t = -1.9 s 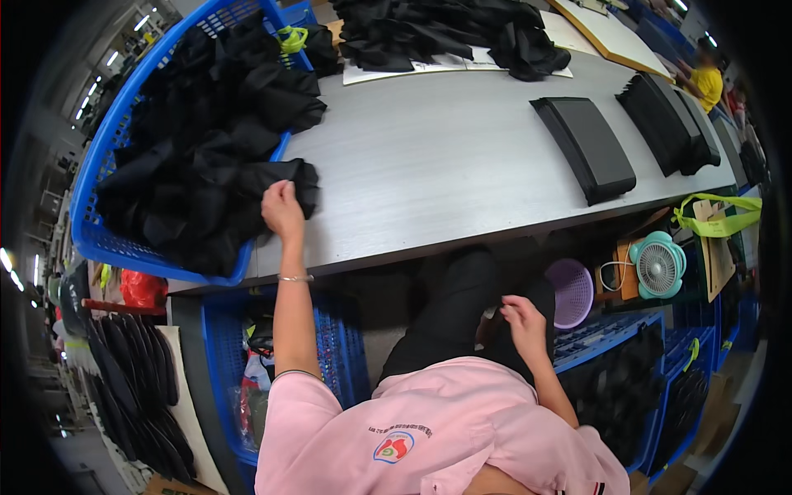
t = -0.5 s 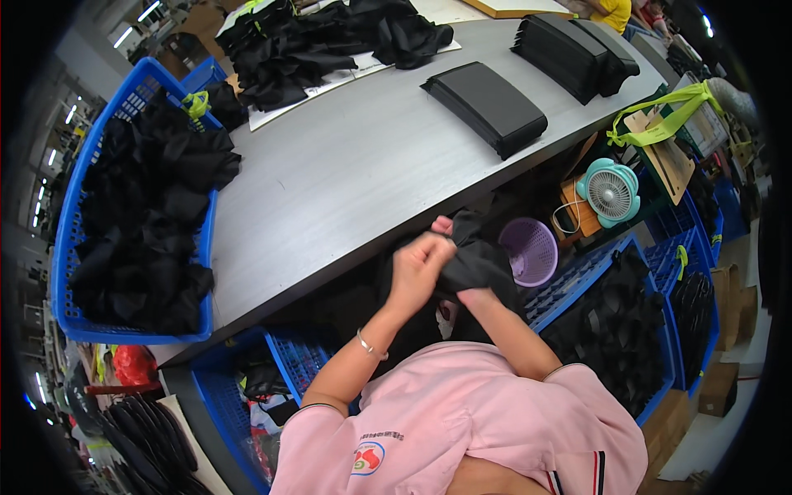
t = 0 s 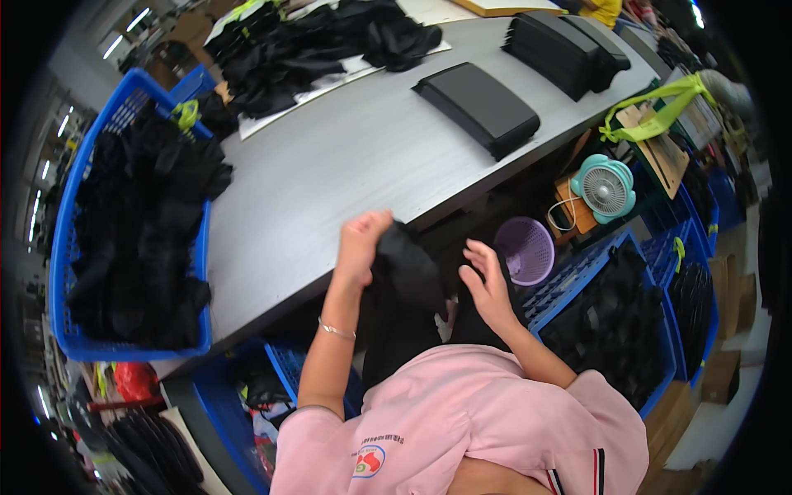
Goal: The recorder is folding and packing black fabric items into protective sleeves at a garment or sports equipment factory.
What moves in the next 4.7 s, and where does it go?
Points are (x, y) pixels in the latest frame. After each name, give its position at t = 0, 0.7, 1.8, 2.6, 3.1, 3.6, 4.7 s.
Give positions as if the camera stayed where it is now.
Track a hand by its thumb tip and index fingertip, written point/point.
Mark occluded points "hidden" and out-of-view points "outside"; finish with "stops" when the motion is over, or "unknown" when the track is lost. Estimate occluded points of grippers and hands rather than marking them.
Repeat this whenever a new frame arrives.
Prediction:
black fabric sleeve with loop: (408, 270) (426, 290) (390, 273) (398, 294) (410, 297) (398, 278) (365, 198)
left hand: (386, 212)/(387, 228) (384, 245)/(403, 251) (416, 282)/(411, 263) (423, 319)/(421, 281) (414, 296)/(413, 265) (404, 288)/(408, 266) (348, 244)/(354, 230)
right hand: (465, 267)/(472, 246) (439, 229)/(441, 249) (394, 306)/(381, 309) (446, 248)/(443, 249) (438, 227)/(439, 226) (489, 203)/(484, 199) (417, 155)/(414, 142)

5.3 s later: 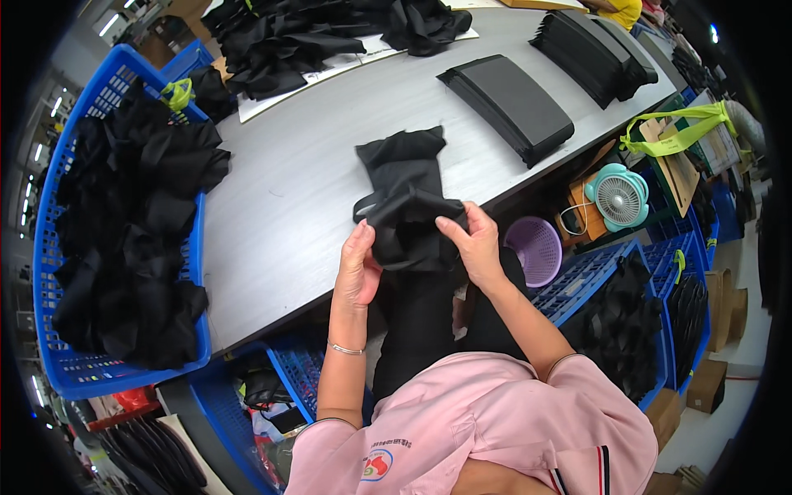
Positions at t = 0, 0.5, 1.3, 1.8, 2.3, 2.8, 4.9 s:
black fabric sleeve with loop: (406, 198) (401, 203) (403, 173) (403, 173) (403, 173) (403, 173) (461, 223)
stiff dark grey panel: (512, 101) (512, 101) (512, 101) (521, 117) (470, 278) (456, 296) hidden
left hand: (373, 228)/(383, 212) (403, 239)/(399, 222) (376, 231)/(334, 205) (438, 263)/(442, 238) (454, 289)/(492, 254) (473, 297)/(475, 281) (464, 296)/(463, 257)
right hand: (440, 223)/(441, 213) (436, 224)/(424, 220) (487, 149)/(502, 130) (519, 158)/(526, 164) (493, 324)/(490, 321) (489, 324)/(505, 299) (486, 242)/(464, 232)

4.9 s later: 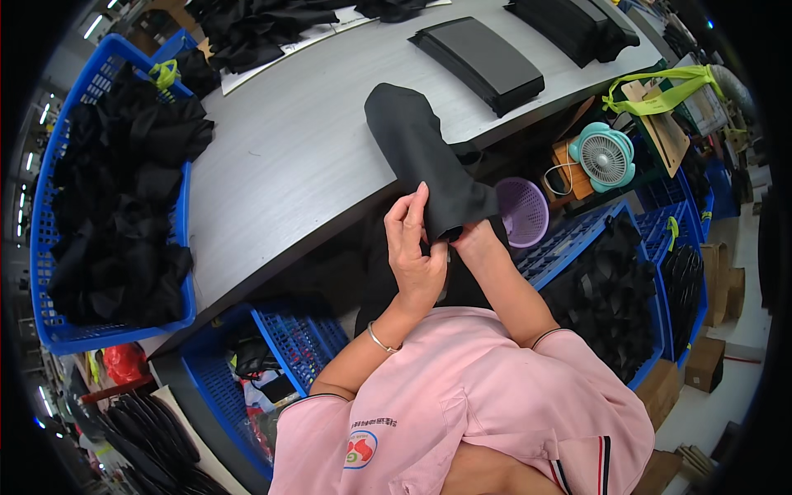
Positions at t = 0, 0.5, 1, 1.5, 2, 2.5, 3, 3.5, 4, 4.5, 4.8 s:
black fabric sleeve with loop: (423, 158) (443, 141) (408, 142) (396, 132) (388, 149) (372, 144) (370, 167) (383, 185) (413, 231) (444, 264) (480, 251)
left hand: (434, 234)/(425, 187) (404, 222)/(393, 189) (404, 224)/(412, 226) (407, 216)/(417, 221) (379, 231)/(373, 232) (439, 200)/(444, 197) (405, 177)/(408, 151) (346, 199)/(302, 191) (406, 253)/(392, 231) (421, 247)/(425, 232) (462, 230)/(463, 219)
right hand: (453, 180)/(431, 173) (430, 170)/(434, 154) (402, 209)/(401, 193) (390, 212)/(379, 195) (388, 220)/(389, 211) (391, 219)/(384, 207) (391, 240)/(389, 233) (402, 253)/(403, 247) (461, 302)/(461, 296) (505, 271)/(492, 263) (531, 256)/(521, 245)

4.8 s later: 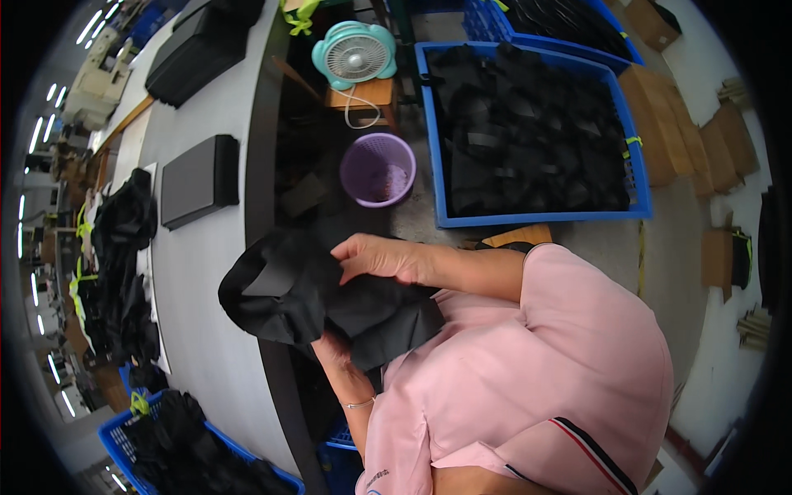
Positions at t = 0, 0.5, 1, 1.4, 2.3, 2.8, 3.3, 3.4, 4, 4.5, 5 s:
black fabric sleeve with loop: (328, 303) (378, 239) (402, 210) (409, 208) hidden hidden hidden hidden hidden hidden hidden
heap of black fabric sleeves: (186, 452) (186, 452) (186, 452) (186, 452) (186, 452) (186, 452) (186, 452) (202, 492) (204, 468) (193, 453) (198, 428)
left hand: (306, 305)/(310, 284) (345, 248)/(332, 229) (371, 222)/(344, 199) (411, 234)/(393, 222) (377, 270)/(380, 265) (262, 352)/(258, 349) (191, 439)/(182, 455) (179, 442)/(170, 465) (198, 463)/(189, 477) (206, 439)/(193, 445) (206, 365)/(183, 365)
right hand: (331, 285)/(320, 287) (385, 196)/(377, 199) (412, 180)/(412, 166) (432, 190)/(434, 174) (620, 160)/(632, 153) (434, 217)/(416, 199) (398, 228)/(375, 217) (395, 230)/(370, 218) (395, 229)/(370, 213) (391, 226)/(366, 213) (382, 238)/(357, 224)

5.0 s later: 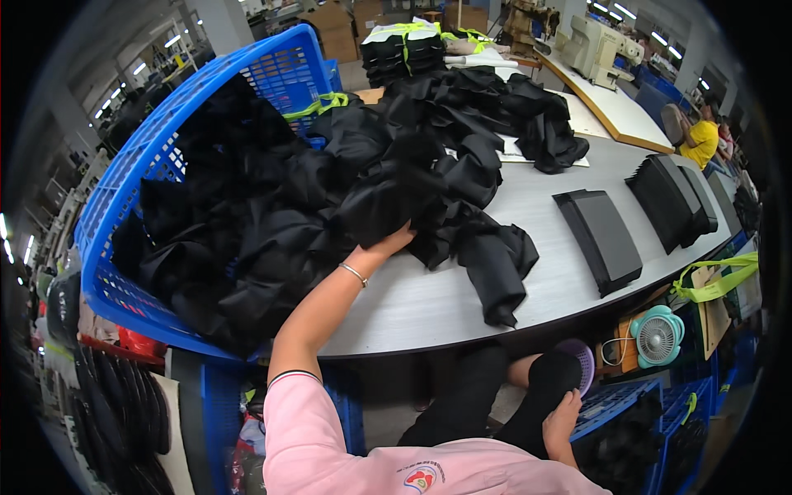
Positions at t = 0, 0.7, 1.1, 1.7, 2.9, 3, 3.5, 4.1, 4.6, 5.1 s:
heap of black fabric sleeves: (334, 210) (338, 214) (312, 213) (342, 212) (364, 230) stops
black fabric sleeve with loop: (497, 262) (510, 254) (510, 254) (517, 276) (571, 397) (563, 389) (555, 405) (599, 366) (593, 364) (549, 365)
left hand: (410, 227)/(411, 195) (292, 290)/(260, 277) (325, 241)/(294, 227) (387, 271)/(376, 244) (548, 447)/(547, 443) (559, 437)/(562, 420) (529, 361)/(530, 358) (561, 401)/(558, 390) (549, 392)/(553, 389) (533, 338)/(538, 336)
right hand: (556, 412)/(568, 391) (508, 300)/(520, 266) (503, 293)/(514, 266) (521, 314)/(534, 291) (569, 324)/(561, 304) (564, 325)/(558, 305) (548, 372)/(550, 357) (565, 335)/(564, 331) (574, 320)/(565, 317) (523, 365)/(516, 366)

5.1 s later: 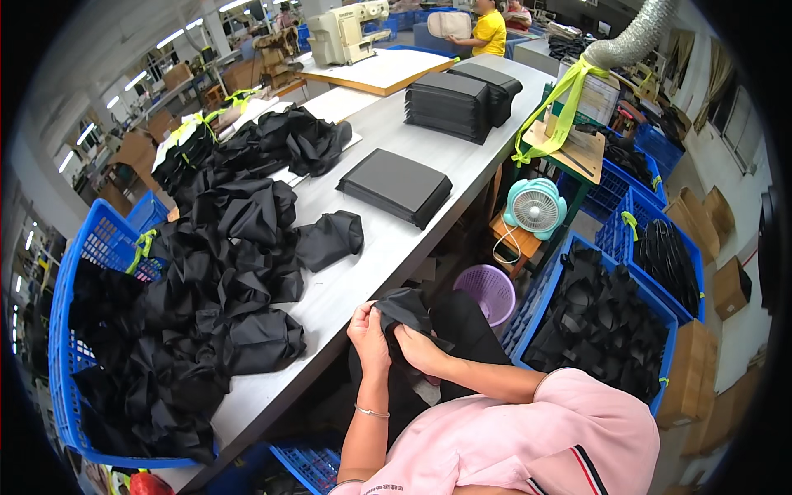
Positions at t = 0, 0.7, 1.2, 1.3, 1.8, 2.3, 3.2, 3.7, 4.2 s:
black fabric sleeve with loop: (405, 317) (393, 353) (419, 386) (420, 385) (432, 413) (385, 383) (369, 374) (366, 375) (388, 378)
left hand: (377, 307)/(380, 302) (354, 329)/(357, 331) (373, 350)/(390, 352) (375, 352)/(394, 353) (418, 394)/(423, 380) (369, 322)/(374, 307) (352, 349)/(365, 324) (370, 361)/(360, 338) (392, 376)/(381, 353)
right hand: (394, 331)/(393, 335) (460, 340)/(446, 336) (406, 339)/(401, 343) (404, 339)/(400, 343) (387, 381)/(394, 379) (411, 362)/(407, 364) (423, 300)/(409, 294) (404, 356)/(409, 355) (407, 322)/(409, 330)

